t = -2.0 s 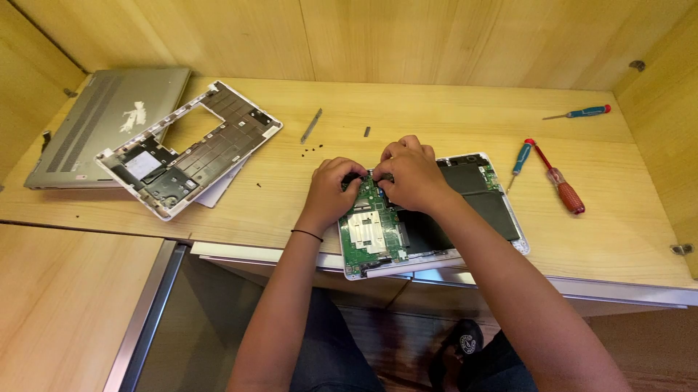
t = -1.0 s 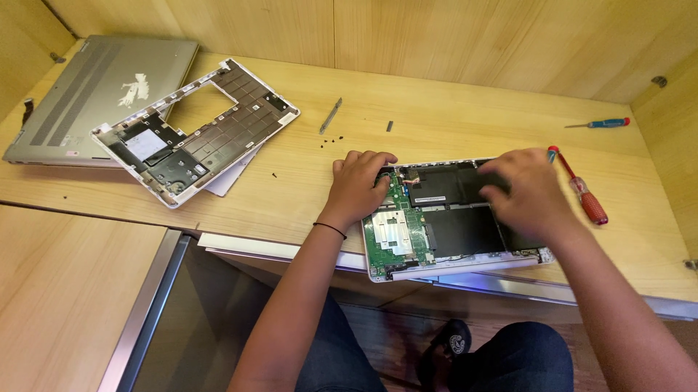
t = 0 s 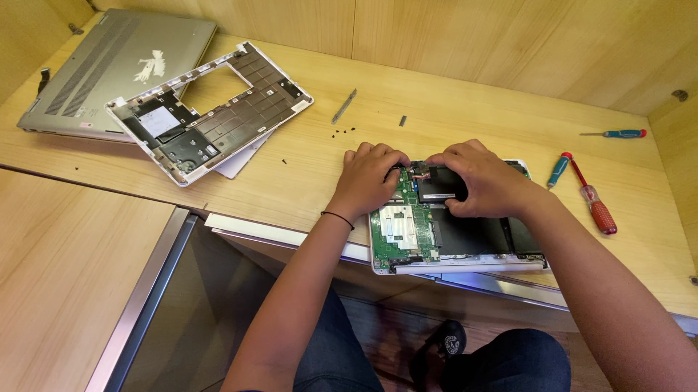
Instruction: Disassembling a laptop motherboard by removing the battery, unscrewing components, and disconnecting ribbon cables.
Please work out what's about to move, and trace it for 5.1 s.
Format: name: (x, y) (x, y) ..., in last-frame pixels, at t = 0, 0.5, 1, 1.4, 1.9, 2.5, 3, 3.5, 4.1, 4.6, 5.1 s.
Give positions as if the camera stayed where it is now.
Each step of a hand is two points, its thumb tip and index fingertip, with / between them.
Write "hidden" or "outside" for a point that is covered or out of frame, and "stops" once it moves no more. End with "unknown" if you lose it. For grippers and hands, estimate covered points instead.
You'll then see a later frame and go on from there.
black L-shaped laptop battery: (471, 184) (474, 186) (474, 186) (474, 179) (475, 177) (504, 186) (508, 240) (514, 236) (529, 244) (528, 314) (468, 351)
left hand: (396, 174)/(406, 167) (396, 175)/(406, 168) (396, 175)/(405, 168) (397, 177)/(405, 170) (397, 177)/(406, 170) (397, 176)/(406, 170) (406, 187)/(422, 173) (506, 288)/(513, 246) (493, 301)/(515, 275) (455, 321)/(457, 309) (391, 368)/(390, 381)
right hand: (448, 207)/(429, 161) (449, 206)/(428, 166) (436, 208)/(419, 175) (442, 203)/(421, 176) (442, 203)/(421, 176) (468, 200)/(448, 171) (489, 193)/(468, 180) (537, 212)/(537, 197) (565, 329)/(558, 309) outside/(567, 391) outside

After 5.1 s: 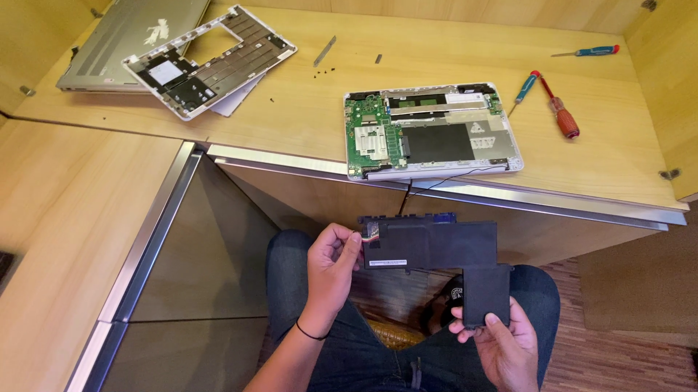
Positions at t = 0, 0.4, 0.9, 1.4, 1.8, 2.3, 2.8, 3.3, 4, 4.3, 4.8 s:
black L-shaped laptop battery: (440, 245) (416, 219) (416, 71) (445, 32) stops
silver ribbon cable with blue ends: (437, 108) (437, 108) (437, 108) (437, 108) (437, 108) (437, 108) (437, 108) (422, 98) (424, 98) (429, 99) (438, 94)
left hand: (357, 236)/(358, 247) (356, 229)/(352, 221) (366, 54)/(356, 62) (430, 25)/(422, 22) (414, 34)/(408, 24) (468, 109)/(469, 101) (482, 106)/(476, 100) (487, 97)/(485, 99) (486, 96)/(483, 101) (487, 97)/(489, 102) (495, 92)/(496, 96)
right hand: (490, 315)/(482, 302) (476, 286)/(467, 264) (555, 123)/(554, 98) (542, 121)/(525, 101) (552, 110)/(547, 98) (553, 111)/(547, 98) (555, 111)/(549, 98) (555, 110)/(549, 98) (554, 111)/(549, 99) (555, 109)/(547, 100) (546, 106)/(531, 104)

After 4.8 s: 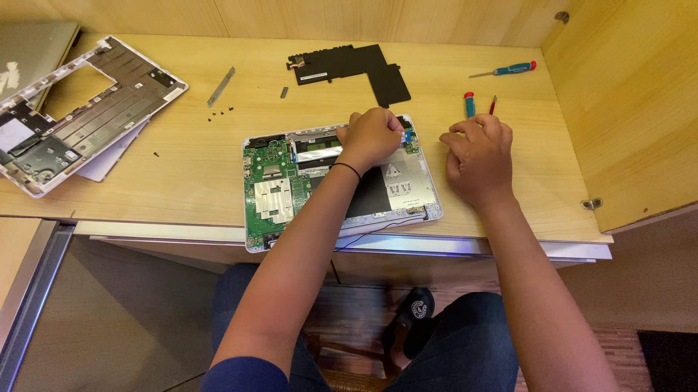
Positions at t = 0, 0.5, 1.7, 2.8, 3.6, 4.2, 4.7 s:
silver ribbon cable with blue ends: (330, 151) (323, 78) (301, 90) (323, 106) (317, 101) (288, 90) (138, 73)
left hand: (401, 135)/(404, 138) (332, 84)/(331, 95) (265, 162)/(273, 156) (285, 158)/(284, 158) (259, 140)/(262, 137) (242, 121)/(243, 131) (149, 96)/(156, 111)
right hand: (457, 145)/(443, 143) (468, 147)/(457, 135) (286, 155)/(290, 155) (293, 155)/(299, 153) (293, 153)/(296, 153) (241, 127)/(250, 131) (526, 138)/(532, 127)

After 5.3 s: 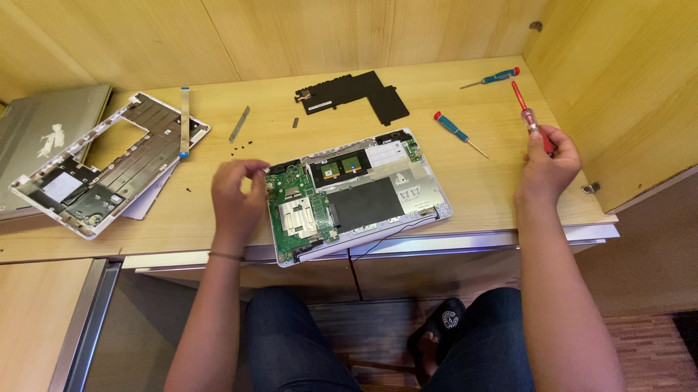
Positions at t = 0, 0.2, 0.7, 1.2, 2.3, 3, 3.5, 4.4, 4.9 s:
large red screwdriver: (530, 119) (542, 121) (531, 129) (508, 140) (448, 122) (453, 121) (452, 125) (422, 136) (439, 134)
left hand: (263, 171)/(268, 168) (366, 255)/(376, 241) (378, 232)/(386, 228) (359, 236)/(370, 237) (364, 242)/(370, 235) (365, 243)/(371, 235) (366, 243)/(371, 236) (365, 236)/(369, 237) (366, 236)/(371, 236)
right hand: (535, 132)/(540, 129) (570, 129)/(564, 140) (579, 128)/(557, 135) (526, 123)/(544, 118) (446, 110)/(466, 82) (452, 111)/(471, 82) (454, 113)/(474, 85) (413, 109)/(445, 115) (472, 131)/(449, 134)

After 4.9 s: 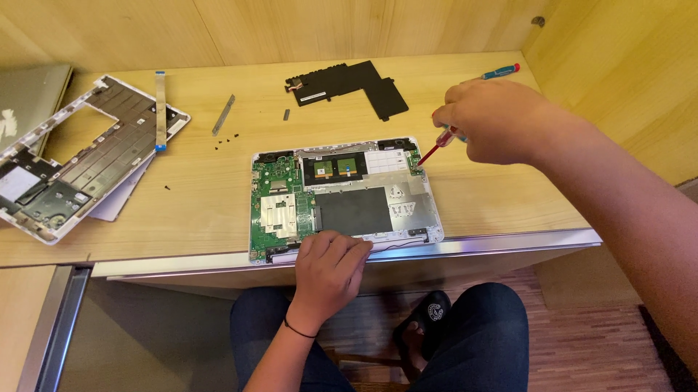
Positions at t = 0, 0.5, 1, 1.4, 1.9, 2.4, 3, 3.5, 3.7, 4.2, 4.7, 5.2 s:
large red screwdriver: (445, 137) (420, 139) (427, 130) (416, 135) (410, 135) (425, 126) (451, 126) (453, 127) (444, 130) (440, 134) (425, 134) (415, 136)
left hand: (364, 246)/(369, 247) (426, 144)/(419, 151) (428, 135)/(436, 125) (434, 140)/(435, 124) (430, 146)/(423, 126) (427, 139)/(412, 132) (403, 168)/(408, 172) (409, 166)/(405, 170) (405, 145)/(399, 146) (411, 141)/(413, 145) (439, 145)/(428, 133) (429, 146)/(432, 139)
right hand: (480, 135)/(455, 136) (424, 133)/(388, 118) (438, 133)/(427, 117) (445, 122)/(444, 128) (421, 122)/(422, 124) (437, 119)/(422, 105) (460, 106)/(459, 112) (464, 109)/(459, 113) (454, 110)/(449, 116) (452, 116)/(444, 121) (434, 134)/(439, 122) (404, 116)/(436, 122)

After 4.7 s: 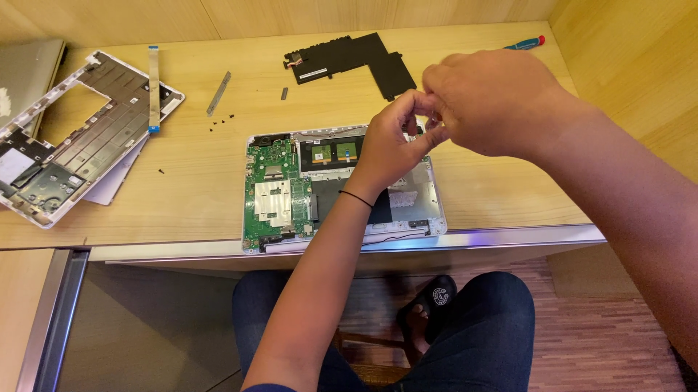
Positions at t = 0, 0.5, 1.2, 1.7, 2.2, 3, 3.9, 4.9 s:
large red screwdriver: (434, 118) (423, 119) (447, 110) (462, 89) (463, 78) (464, 98) (438, 100) (417, 101)
tiny black screw: hidden hidden (435, 141) (424, 128) (404, 106) hidden (214, 132) (214, 132)
left hand: (449, 130)/(438, 116) (438, 130)/(441, 123) (407, 113)/(414, 106) (423, 133)/(426, 130) (399, 107)/(399, 116) (196, 120)/(198, 118) (195, 123)/(201, 119) (436, 107)/(421, 99)
right hand: (443, 117)/(450, 104) (411, 97)/(447, 104) (441, 83)/(455, 89) (481, 56)/(478, 66) (497, 40)/(489, 58) (483, 73)/(479, 82) (433, 71)/(458, 84) (447, 91)/(436, 75)

